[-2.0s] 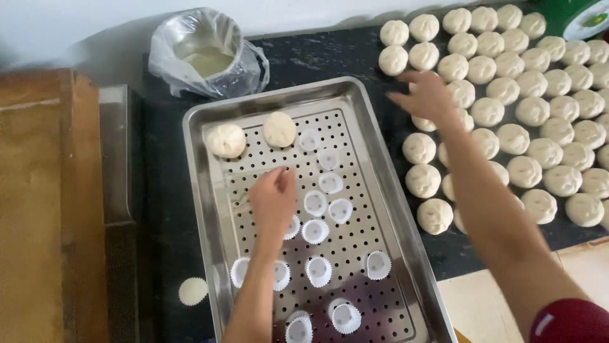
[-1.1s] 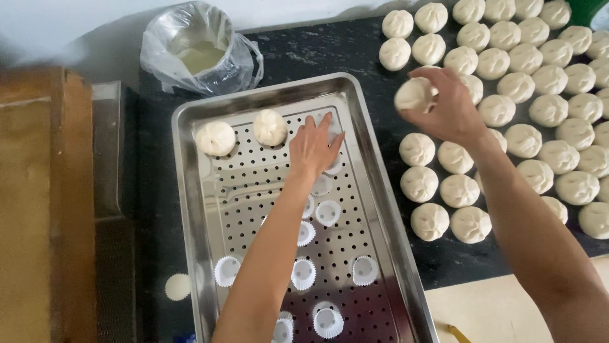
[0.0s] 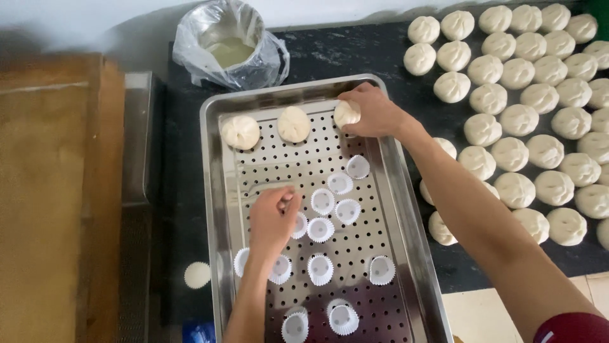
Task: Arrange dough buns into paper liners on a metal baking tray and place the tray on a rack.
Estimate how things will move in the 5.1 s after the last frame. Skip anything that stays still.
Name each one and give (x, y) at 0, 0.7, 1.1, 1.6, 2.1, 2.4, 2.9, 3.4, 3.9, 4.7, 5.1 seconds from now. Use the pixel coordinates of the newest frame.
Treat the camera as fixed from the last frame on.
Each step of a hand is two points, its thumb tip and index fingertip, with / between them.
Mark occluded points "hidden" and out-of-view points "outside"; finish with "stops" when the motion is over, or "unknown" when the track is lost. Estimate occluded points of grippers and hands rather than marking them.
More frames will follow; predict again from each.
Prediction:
pleated dough bun: (452, 87) (448, 79) (437, 74) (268, 167) (253, 172) (253, 170) (258, 163) stops
pleated dough bun: (444, 149) (444, 149) (444, 149) (444, 149) (444, 149) (444, 149) (437, 145) (441, 134) (279, 204) (266, 218) (267, 210)
pleated dough bun: (426, 191) (426, 191) (426, 191) (426, 191) (426, 191) (426, 191) (426, 191) (426, 191) (426, 191) (426, 191) (438, 167)
white paper liner: (297, 225) (257, 191) (263, 175) (248, 187) hidden hidden hidden hidden hidden hidden hidden
white paper liner: (243, 262) (243, 262) (243, 262) (243, 262) (243, 262) (243, 262) (263, 220) (257, 210) (249, 227) hidden hidden
white paper liner: (280, 269) (280, 269) (280, 269) (280, 269) (280, 269) (280, 269) (280, 269) (280, 269) (280, 269) (280, 269) (290, 258)
left hand: (299, 197)/(293, 189) (254, 189)/(249, 181) (270, 180)/(254, 167) (245, 201)/(217, 179) (215, 218)/(211, 210) (250, 241)/(239, 224) (264, 226)/(262, 217) (273, 214)/(258, 198) (250, 246)/(238, 234) (244, 265)/(244, 255) (291, 259)/(290, 253)
right hand: (344, 130)/(341, 98) (432, 83)/(462, 74) (424, 88)/(452, 55) (264, 187)/(253, 150) (248, 193)/(236, 163) (249, 193)/(238, 153) (407, 129)/(422, 104) (427, 150)/(437, 122) (268, 232)/(259, 198) (263, 238)/(258, 197) (425, 176)/(447, 147)

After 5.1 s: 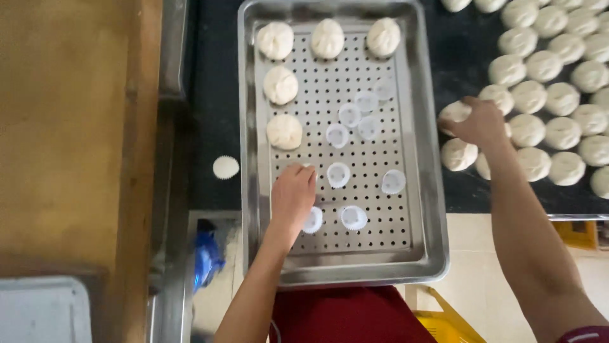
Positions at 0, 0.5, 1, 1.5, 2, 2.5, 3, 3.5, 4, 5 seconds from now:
pleated dough bun: (455, 115) (459, 120) (457, 113) (399, 137) (313, 183) (296, 183) (294, 173) stops
pleated dough bun: (459, 153) (459, 153) (459, 153) (459, 153) (459, 153) (459, 153) (464, 153) (454, 150) (452, 156) (322, 230)
white paper liner: (310, 172) (310, 173) (319, 178) (315, 187) hidden hidden hidden hidden hidden hidden
white paper liner: (312, 219) (312, 219) (312, 219) (312, 219) (312, 219) (312, 219) (325, 228) (345, 219) (350, 211) hidden
left hand: (312, 173)/(311, 169) (319, 179)/(300, 159) (310, 188)/(299, 170) (278, 199)/(271, 186) (271, 202)/(265, 188) (277, 210)/(270, 194) (324, 235)/(323, 229) (333, 234)/(343, 222) (354, 228)/(356, 202) (247, 223)/(253, 211)
right hand: (442, 121)/(467, 97) (451, 134)/(463, 106) (450, 123)/(463, 98) (394, 156)/(400, 119) (312, 204)/(295, 177) (291, 212)/(273, 174) (453, 157)/(474, 131) (442, 159)/(463, 138) (451, 170)/(467, 143) (318, 255)/(306, 222)

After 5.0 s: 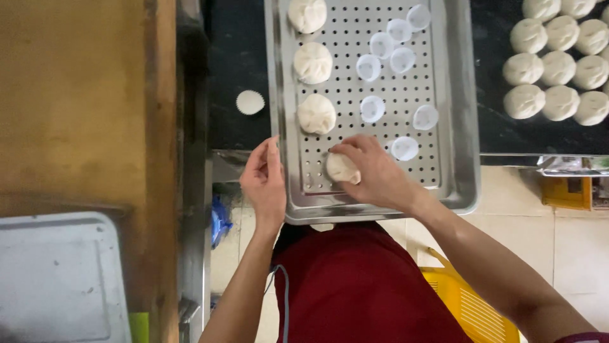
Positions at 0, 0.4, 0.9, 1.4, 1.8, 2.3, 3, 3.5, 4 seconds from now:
pleated dough bun: (343, 167) (314, 178) (314, 170) stops
pleated dough bun: (528, 36) (528, 36) (528, 36) (532, 40) (550, 9) (409, 17) (358, 23) stops
pleated dough bun: (540, 7) (540, 7) (540, 7) (540, 7) (540, 7) (540, 7) (540, 7) (547, 3) (531, 15)
white paper liner: (399, 30) (399, 30) (399, 30) (402, 24) (403, 16) (395, 20) hidden hidden hidden
white paper liner: (368, 67) (368, 67) (368, 67) (368, 67) hidden hidden (379, 70) (384, 57) (387, 44)
left hand: (274, 149)/(277, 139) (278, 139)/(279, 126) (402, 32)/(389, 19) (400, 19)/(395, 12) (412, 27)/(399, 2) (396, 30)/(378, 10) (378, 66)/(372, 54) (395, 62)/(386, 47) (402, 52)/(389, 27)
right hand: (343, 185)/(332, 151) (309, 208)/(301, 166) (500, 54)/(509, 41) (524, 49)/(537, 21) (541, 17)/outside (420, 19)/outside (376, 24)/outside outside (530, 26)/outside

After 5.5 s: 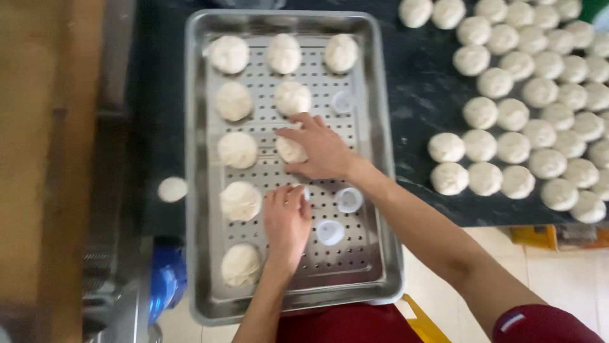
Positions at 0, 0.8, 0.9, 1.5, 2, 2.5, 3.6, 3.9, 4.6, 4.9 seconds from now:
pleated dough bun: (446, 148) (440, 148) (437, 152) (448, 136) (304, 209) (291, 203) (285, 186) stops
pleated dough bun: (449, 178) (449, 178) (449, 178) (449, 178) (449, 178) (449, 178) (446, 186) (405, 213) (306, 237) (292, 245)
white paper liner: (329, 232) (329, 232) (329, 232) (329, 232) (329, 232) (329, 232) (318, 227) (326, 232) hidden hidden
left hand: (304, 201)/(303, 190) (315, 202)/(300, 179) (316, 201)/(299, 178) (292, 198)/(293, 184) (244, 238)/(242, 221) (296, 252)/(293, 243) (337, 250)/(329, 223) (340, 259)/(321, 221) (175, 260)/(168, 247) (150, 213)/(138, 209)
right hand: (295, 169)/(283, 132) (431, 161)/(439, 136) (433, 165)/(437, 139) (430, 151)/(444, 125) (302, 232)/(286, 205) (284, 229)/(275, 195) (447, 203)/(458, 178) (405, 246)/(411, 207) (303, 272)/(283, 236) (282, 287)/(257, 242)

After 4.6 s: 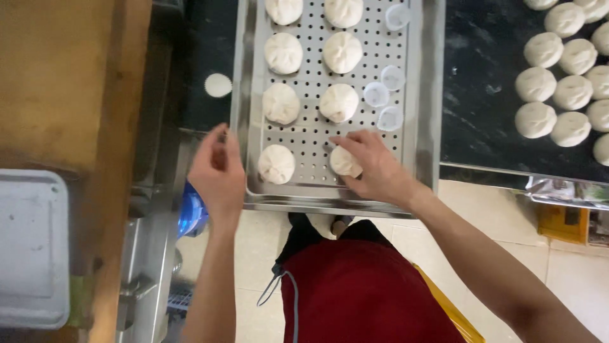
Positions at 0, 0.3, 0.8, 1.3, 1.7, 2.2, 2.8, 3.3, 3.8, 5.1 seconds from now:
pleated dough bun: (346, 160) (331, 167) (321, 163) stops
pleated dough bun: (535, 120) (535, 120) (535, 120) (544, 128) (541, 126) (576, 103) (428, 0) (386, 12) (401, 9) (401, 9)
pleated dough bun: (543, 50) (543, 50) (543, 50) (543, 50) (543, 50) (543, 50) (543, 50) (543, 50) (543, 50) (420, 52)
white paper liner: (397, 16) (397, 16) (397, 16) (397, 16) (414, 17) (409, 21) (399, 13) hidden hidden hidden
white paper liner: (392, 77) (392, 77) (392, 77) (392, 77) (392, 77) (392, 77) (392, 77) (392, 77) (390, 82) (414, 58)
white paper liner: (218, 85) (218, 85) (213, 69) (479, 154) stops
left hand: (233, 141)/(227, 129) (209, 105)/(197, 101) (211, 73)/(202, 71) (479, 152)/(473, 152) (429, 23)/(426, 27) (418, 25)/(410, 5) (391, 23)/(374, 2) (366, 62)/(355, 50) (385, 82)/(380, 75) (403, 89)/(388, 79)
right hand: (347, 180)/(333, 142) (325, 191)/(307, 144) (460, 138)/(475, 114) (532, 147)/(537, 111) (538, 147)/(537, 117) (572, 120)/(583, 86) (428, 19)/outside (391, 28)/outside (454, 10)/outside (433, 68)/(415, 20)

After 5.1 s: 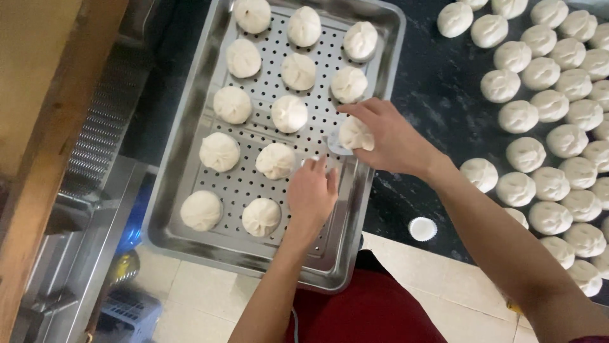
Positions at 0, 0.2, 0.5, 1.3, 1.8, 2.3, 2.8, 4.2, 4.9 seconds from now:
pleated dough bun: (275, 160) (275, 160) (287, 163) (288, 161) (277, 170) stops
pleated dough bun: (356, 133) (346, 139) (339, 137) stops
pleated dough bun: (478, 175) (478, 175) (478, 175) (478, 175) (468, 176) (472, 195) (401, 171) (321, 174) (321, 174)
white paper liner: (313, 164) (320, 182) (314, 188) (314, 188) (323, 196) (337, 195) (331, 198) hidden hidden
white paper liner: (329, 201) (329, 201) (329, 201) (329, 201) (329, 201) (329, 201) (329, 201) (322, 235) (346, 239)
left hand: (335, 167)/(324, 154) (337, 187)/(330, 179) (302, 161)/(292, 152) (296, 176)/(278, 138) (319, 196)/(310, 183) (339, 202)/(332, 185) (331, 204)/(311, 181) (326, 246)/(323, 227) (359, 247)/(338, 221)
right hand: (358, 155)/(341, 108) (347, 161)/(326, 118) (338, 159)/(321, 115) (294, 142)/(283, 97) (457, 184)/(470, 149) (474, 212)/(482, 182) (399, 203)/(399, 161) (419, 240)/(419, 205) (507, 225)/(540, 205)

